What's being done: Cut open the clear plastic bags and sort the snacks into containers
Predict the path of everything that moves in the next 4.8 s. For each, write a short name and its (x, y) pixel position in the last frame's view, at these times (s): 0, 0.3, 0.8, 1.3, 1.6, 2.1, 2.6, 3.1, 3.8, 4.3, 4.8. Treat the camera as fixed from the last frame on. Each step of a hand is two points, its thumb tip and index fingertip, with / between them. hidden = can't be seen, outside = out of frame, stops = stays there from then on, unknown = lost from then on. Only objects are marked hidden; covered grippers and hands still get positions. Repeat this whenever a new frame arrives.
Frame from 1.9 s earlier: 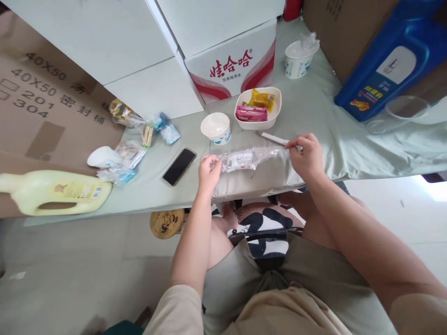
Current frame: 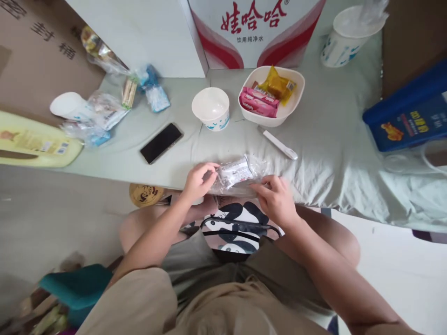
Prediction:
white and purple snack packet: (236, 172) (231, 176) (247, 180) (277, 122) (291, 95) stops
clear plastic wrap: (239, 175) (233, 178) (217, 176) (231, 169) (232, 170) (233, 172) (244, 175) (244, 169) (247, 175) stops
left hand: (216, 172)/(214, 174) (213, 160)/(210, 163) (201, 155)/(198, 157) (209, 149)/(205, 152) (209, 147)/(206, 152) (203, 154)/(205, 142) (221, 188)/(225, 188) (205, 175)/(195, 173) (214, 169)/(212, 163) (212, 161)/(211, 162) (210, 162)/(209, 162)
right hand: (260, 189)/(249, 185) (248, 194)/(238, 187) (245, 185)/(247, 171) unknown

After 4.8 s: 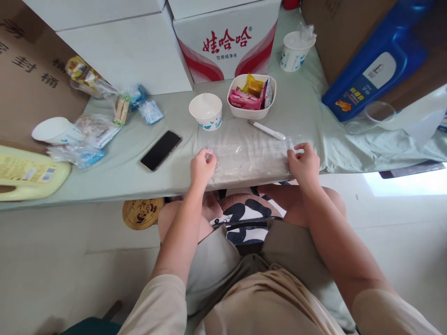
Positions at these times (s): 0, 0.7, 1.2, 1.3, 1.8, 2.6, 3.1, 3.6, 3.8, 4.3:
clear plastic wrap: (250, 160) (250, 176) (235, 174) (234, 158) (241, 160) (245, 169) (243, 169) (241, 169) (242, 166) (244, 175)
left hand: (213, 157)/(212, 157) (217, 163)/(219, 151) (204, 148)/(206, 142) (206, 144)/(216, 144) (230, 162)/(232, 160) (231, 170)/(232, 175) (235, 169)/(232, 157) (236, 164)/(237, 162) (233, 163)/(233, 159) (229, 168)/(230, 166)
right hand: (289, 152)/(294, 152) (278, 183)/(277, 162) (242, 180)/(247, 180) (242, 169)/(248, 170) (258, 164)/(263, 165) (257, 161)/(259, 160) (257, 162)/(260, 144) (249, 165)/(251, 163) (254, 162)/(254, 156) (257, 163)/(259, 162)

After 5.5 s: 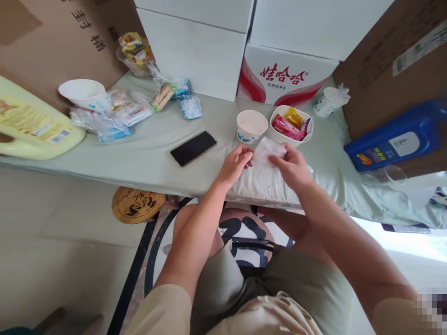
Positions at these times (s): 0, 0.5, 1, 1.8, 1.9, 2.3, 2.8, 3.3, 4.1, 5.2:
clear plastic wrap: (267, 154) (247, 127) (249, 132) hidden hidden hidden hidden hidden hidden hidden
blue snack packet: (191, 108) (191, 108) (191, 108) (188, 109) (194, 108) (263, 158) (278, 170) (271, 160) (259, 144) (283, 171)
clear plastic wrap: (191, 108) (191, 108) (191, 108) (188, 109) (194, 108) (263, 158) (278, 170) (271, 160) (259, 144) (282, 168)
white utility knife: (298, 158) (298, 158) (298, 158) (298, 158) (298, 158) (298, 158) (298, 158) (299, 155) (297, 167) (342, 160)
left hand: (254, 154)/(251, 156) (250, 147)/(248, 153) (247, 147)/(247, 154) (241, 154)/(241, 157) (239, 154)/(239, 157) (258, 153)/(260, 153) (288, 178)/(279, 162) (278, 160)/(265, 152) (270, 153)/(254, 140) (267, 158)/(260, 161)
right hand: (267, 154)/(275, 153) (255, 127)/(252, 125) (238, 126)/(241, 124) (193, 112)/(184, 105) (199, 112)/(189, 104) (265, 174)/(259, 157) (298, 168)/(301, 154) (300, 162)/(296, 157) (293, 173)/(283, 175) (310, 175)/(311, 168)

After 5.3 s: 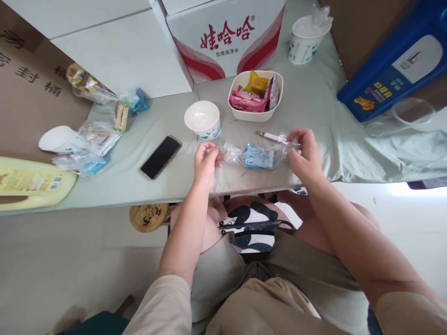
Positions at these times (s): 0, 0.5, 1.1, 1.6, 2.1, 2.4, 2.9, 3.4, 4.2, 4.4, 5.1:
blue snack packet: (259, 157) (261, 158) (256, 162) (257, 159) (257, 162) (269, 150) (278, 55) (243, 88) (251, 90) stops
clear plastic wrap: (250, 155) (249, 158) (240, 157) (241, 158) (237, 168) (236, 166) (240, 150) (238, 145) (252, 161) (254, 162) (244, 157)
left hand: (220, 146)/(216, 148) (226, 148)/(224, 150) (213, 142)/(211, 149) (219, 136)/(214, 147) (213, 134)/(214, 147) (208, 139)/(204, 147) (209, 142)/(205, 146) (213, 143)/(210, 147) (236, 173)/(230, 156) (239, 180)/(241, 174) (208, 161)/(201, 160)
right hand: (288, 150)/(287, 137) (294, 140)/(289, 140) (266, 169)/(252, 156) (261, 164)/(261, 162) (254, 174)/(253, 152) (270, 156)/(267, 144) (279, 65)/(284, 39) (231, 91)/(238, 83) (267, 180)/(262, 179) (264, 182)/(256, 168) (285, 165)/(295, 169)

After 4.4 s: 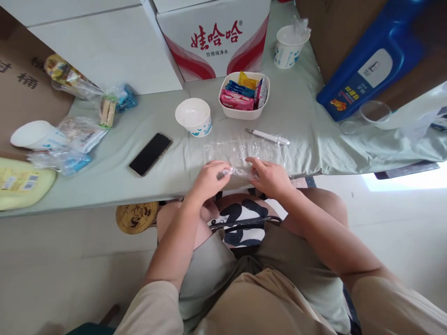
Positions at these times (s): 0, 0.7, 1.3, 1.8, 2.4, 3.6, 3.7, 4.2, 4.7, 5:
clear plastic wrap: (243, 157) (233, 152) (240, 156) (239, 157) (245, 157) (240, 184) (232, 181) (235, 153) (243, 158) (242, 164)
left hand: (229, 174)/(231, 169) (199, 157)/(192, 156) (202, 144)/(202, 154) (201, 144)/(198, 148) (213, 156)/(209, 147) (221, 167)/(219, 152) (216, 163)/(211, 145) (233, 156)/(235, 149) (225, 150)/(225, 154) (222, 149)/(223, 157)
right hand: (253, 177)/(245, 164) (270, 159)/(279, 162) (274, 147)/(276, 146) (277, 148)/(275, 153) (288, 148)/(286, 158) (246, 181)/(244, 176) (242, 180)/(245, 179) (242, 156)/(242, 149) (259, 147)/(261, 151) (261, 138)/(256, 131)

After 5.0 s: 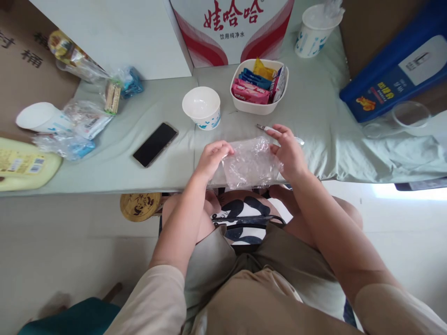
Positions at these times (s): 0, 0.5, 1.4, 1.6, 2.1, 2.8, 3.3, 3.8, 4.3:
clear plastic wrap: (250, 163) (244, 164) (249, 155) (252, 158) (252, 155) (258, 146) (216, 132) (212, 107) (206, 104)
left hand: (230, 145)/(230, 153) (236, 149)/(226, 127) (233, 147)/(233, 146) (238, 145)/(236, 146) (235, 152)/(233, 144) (241, 153)/(233, 143) (208, 128)/(201, 128) (213, 123)/(213, 119) (190, 96)/(188, 100)
right hand: (275, 135)/(269, 127) (253, 155)/(255, 143) (259, 145)/(256, 143) (254, 151)/(257, 155) (263, 146)/(261, 143) (258, 152)/(263, 150) (263, 151)/(261, 152) (260, 151)/(257, 154) (246, 150)/(244, 156)

